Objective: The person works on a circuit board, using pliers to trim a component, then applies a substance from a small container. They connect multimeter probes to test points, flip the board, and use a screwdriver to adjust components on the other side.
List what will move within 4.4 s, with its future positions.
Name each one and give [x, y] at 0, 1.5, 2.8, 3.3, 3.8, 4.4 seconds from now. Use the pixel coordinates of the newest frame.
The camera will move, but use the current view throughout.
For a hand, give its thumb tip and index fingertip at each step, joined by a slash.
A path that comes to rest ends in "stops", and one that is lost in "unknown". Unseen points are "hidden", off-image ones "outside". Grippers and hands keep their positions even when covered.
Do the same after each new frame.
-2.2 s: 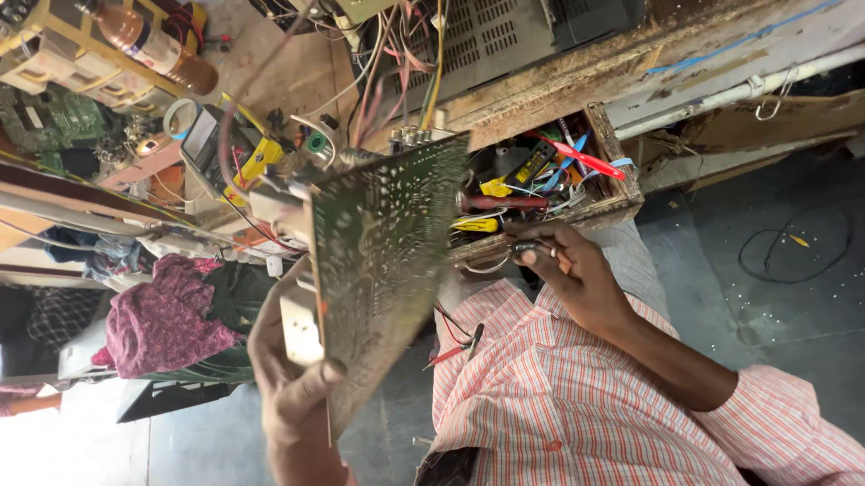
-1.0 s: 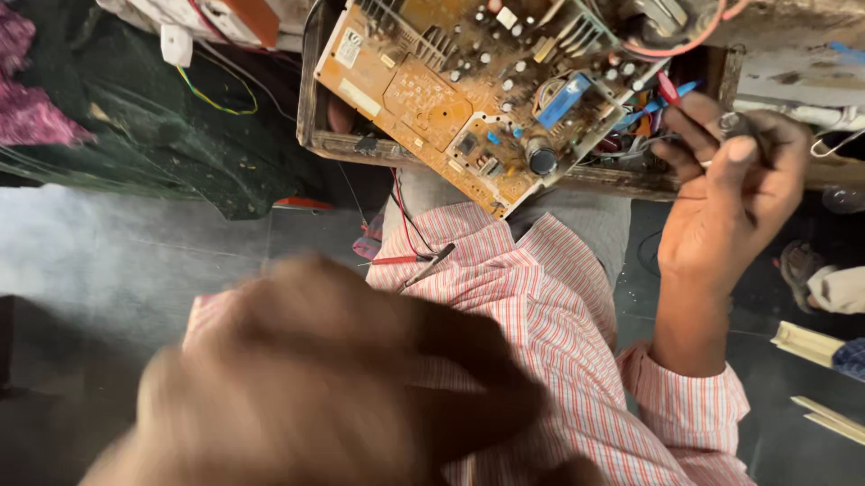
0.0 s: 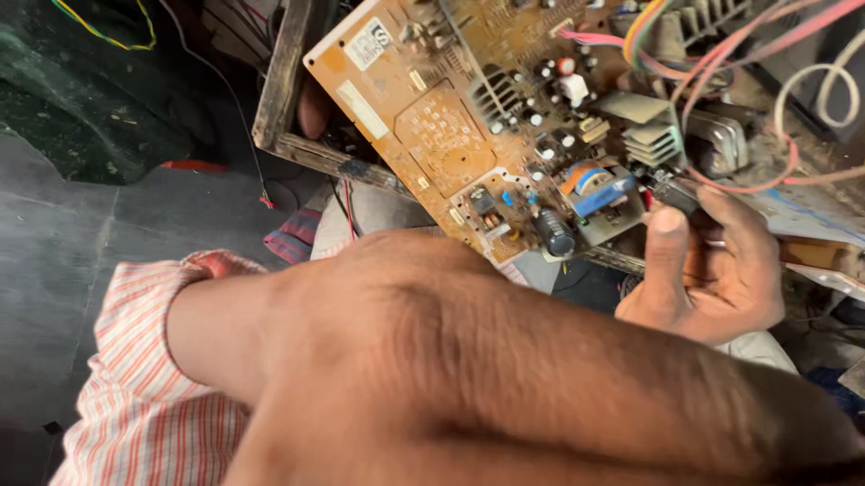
brown circuit board with heat sinks: [520, 94] [520, 94] [505, 103] [511, 100] [526, 103] [557, 109]
left hand: outside [611, 271]/[669, 244] [628, 194]/[614, 172] [635, 197]/[630, 176] [597, 210]/[633, 172] [340, 57]/outside
right hand: [673, 213]/[709, 198] [626, 282]/[663, 260] [675, 285]/[720, 263] [659, 262]/[726, 227] [677, 204]/[714, 215] [655, 170]/[683, 186]

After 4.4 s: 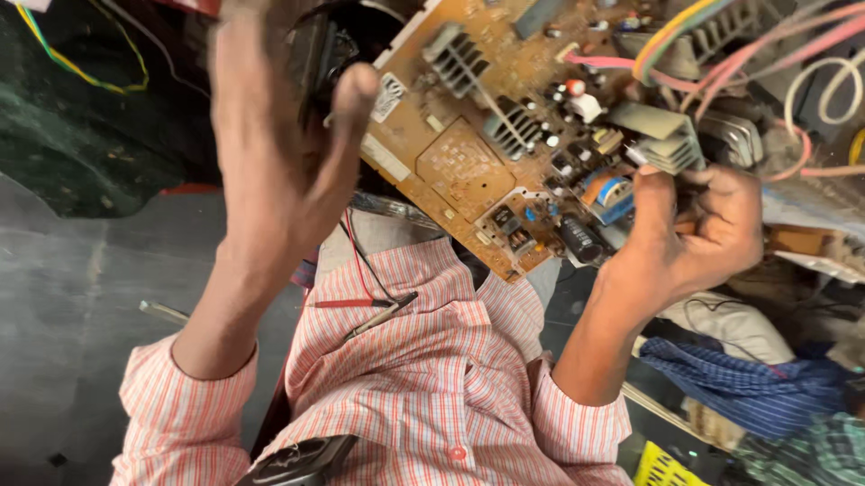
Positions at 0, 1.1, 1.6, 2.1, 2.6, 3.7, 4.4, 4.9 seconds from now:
brown circuit board with heat sinks: [554, 108] [556, 135] [556, 139] [549, 141] [550, 143] [546, 145] [551, 141] [565, 141]
left hand: [357, 82]/[312, 15] [419, 222]/[414, 200] [419, 221]/[412, 198] [421, 220]/[415, 195] [424, 218]/[417, 193] [426, 220]/[422, 193] [433, 219]/[423, 196] [439, 219]/[433, 197]
right hand: [656, 166]/[682, 181] [682, 158]/[691, 169] [674, 164]/[680, 157] [666, 156]/[671, 151] [667, 154]/[668, 158] [660, 151]/[663, 155] [665, 150]/[671, 148] [670, 159]/[689, 152]

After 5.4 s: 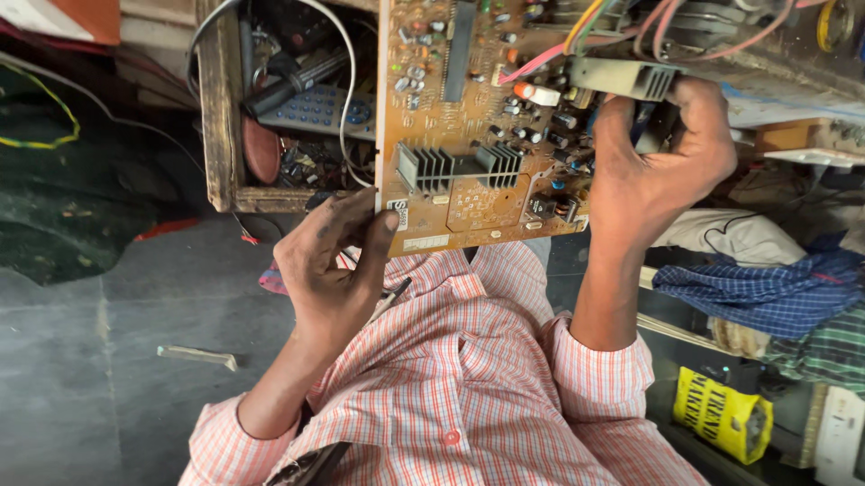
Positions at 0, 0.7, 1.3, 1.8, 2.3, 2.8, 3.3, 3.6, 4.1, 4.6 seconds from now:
brown circuit board with heat sinks: [503, 101] [496, 134] [483, 134] [481, 135] [481, 139] [478, 142] [480, 143] [489, 136] [501, 136] [500, 139]
left hand: [390, 214]/[375, 194] [391, 218]/[378, 201] [383, 220]/[370, 204] [384, 221]/[369, 204] [384, 220]/[370, 203] [384, 221]/[370, 202] [385, 221]/[371, 202] [390, 222]/[375, 202] [399, 227]/[386, 208] [399, 228]/[387, 209]
right hand: [619, 86]/[641, 86] [622, 101]/[639, 114] [621, 110]/[634, 116] [611, 110]/[623, 119] [608, 109]/[615, 106] [604, 105]/[603, 108] [609, 100]/[614, 107] [612, 129]/[629, 118] [624, 122]/[635, 107] [626, 128]/[637, 117]

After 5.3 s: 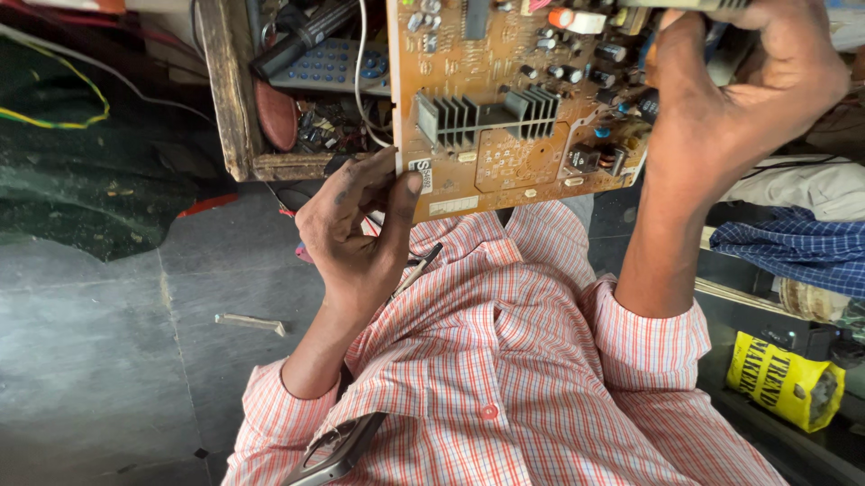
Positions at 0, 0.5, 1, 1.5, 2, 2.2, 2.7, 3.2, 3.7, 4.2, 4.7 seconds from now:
brown circuit board with heat sinks: [527, 65] [508, 75] [512, 80] [512, 82] [512, 85] [509, 86] [506, 88] [503, 85] [531, 65] [547, 39] [603, 22]
left hand: [414, 174]/[399, 155] [401, 176]/[384, 154] [404, 176]/[387, 154] [402, 176]/[385, 154] [402, 176]/[385, 157] [401, 178]/[384, 158] [399, 178]/[382, 159] [399, 181]/[384, 158] [394, 149]/[327, 100] [523, 123]/outside [626, 87]/outside
right hand: [690, 14]/[698, 6] [680, 0]/outside outside/[683, 1] [680, 9]/[688, 31] [680, 1]/[691, 18] [679, 8]/[683, 12] [675, 7]/outside [672, 11]/[684, 10] outside/[705, 14] [694, 15]/[738, 19] [684, 45]/[727, 70]

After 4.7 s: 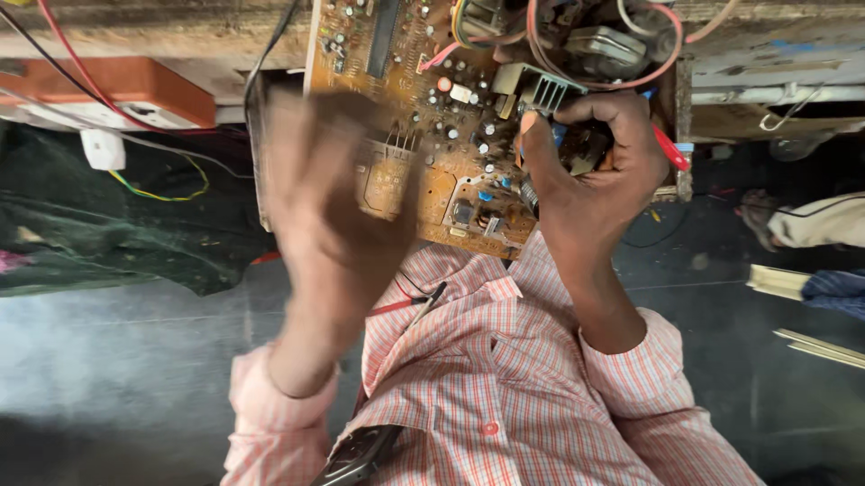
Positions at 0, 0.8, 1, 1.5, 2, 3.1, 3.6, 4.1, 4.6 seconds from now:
brown circuit board with heat sinks: [466, 108] [534, 101] [557, 94] [576, 96] [574, 98] [561, 108] stops
left hand: [436, 153]/[395, 101] [587, 144]/[558, 131] [590, 128]/[562, 122] [586, 119]/[569, 121] [558, 119]/[544, 124] [580, 116]/[566, 118] [577, 123]/[558, 135] [566, 120]/[558, 139] [587, 122]/[577, 118]
right hand: [530, 115]/[563, 128] [636, 165]/[649, 140] [665, 150]/[678, 136] [659, 144]/[670, 106] [657, 151]/[674, 118] [643, 155]/[661, 118] [680, 146]/[676, 105] [666, 155]/[612, 111] [639, 157]/[599, 111]

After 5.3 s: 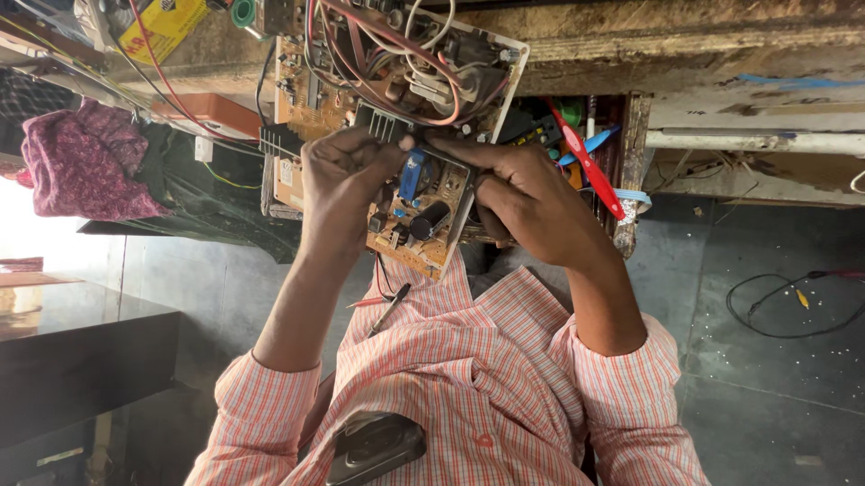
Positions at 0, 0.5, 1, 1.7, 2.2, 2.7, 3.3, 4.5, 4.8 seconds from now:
brown circuit board with heat sinks: [385, 128] [389, 130] [384, 132] [389, 136] [370, 131] [357, 123] [355, 119] [384, 130] [381, 131]
left hand: [404, 147]/[383, 172] [400, 145]/[374, 180] [394, 149]/[376, 178] [394, 145]/[387, 165] [393, 138]/[388, 150] [384, 136]/[388, 145] [383, 142]/[384, 148] [390, 152]/[374, 168] [389, 148]/[372, 169]
right hand: [483, 188]/[431, 136] [530, 175]/[490, 120] [492, 166]/[442, 128] [529, 182]/[485, 142] [465, 184]/[420, 135] [456, 177]/[430, 135] [463, 197]/[446, 134] [429, 209]/[415, 139] [433, 210]/[419, 139]

